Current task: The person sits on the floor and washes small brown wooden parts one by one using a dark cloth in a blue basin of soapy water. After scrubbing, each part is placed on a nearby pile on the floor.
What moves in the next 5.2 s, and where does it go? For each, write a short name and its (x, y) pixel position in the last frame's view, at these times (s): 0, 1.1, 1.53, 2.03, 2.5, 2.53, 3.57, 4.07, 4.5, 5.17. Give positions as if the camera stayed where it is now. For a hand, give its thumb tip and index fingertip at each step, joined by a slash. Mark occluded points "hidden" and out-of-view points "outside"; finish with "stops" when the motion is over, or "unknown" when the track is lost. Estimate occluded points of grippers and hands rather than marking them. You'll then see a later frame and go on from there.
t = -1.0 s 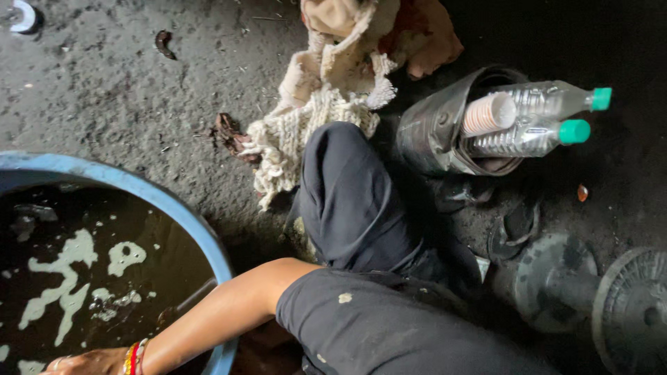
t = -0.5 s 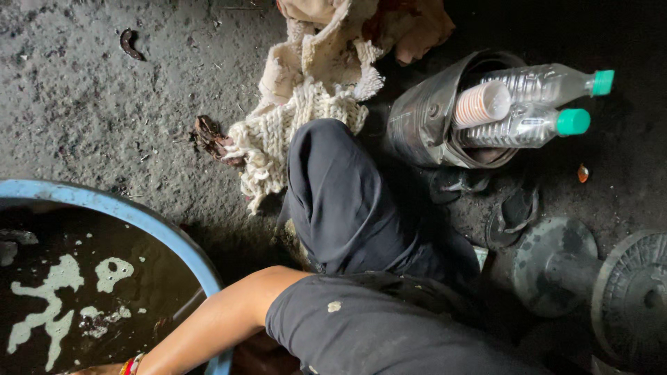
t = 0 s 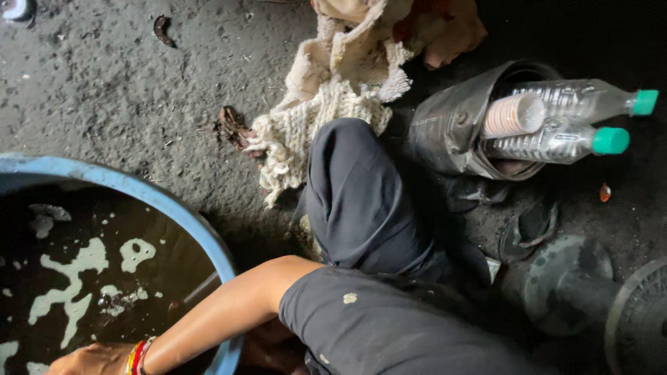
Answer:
small round brown part: hidden (88, 322) (97, 326) (81, 349) (97, 331) (100, 329) hidden hidden hidden hidden
left hand: (76, 364)/(64, 358) (101, 320)/(93, 319) (103, 322)/(102, 319) (91, 348)/(87, 336) (106, 330)/(101, 322) (106, 326)/(101, 319) unknown
right hand: outside (94, 313)/(93, 309) (95, 324)/(90, 318) (105, 348)/(92, 350) (99, 328)/(88, 326) (100, 325)/(89, 323) unknown

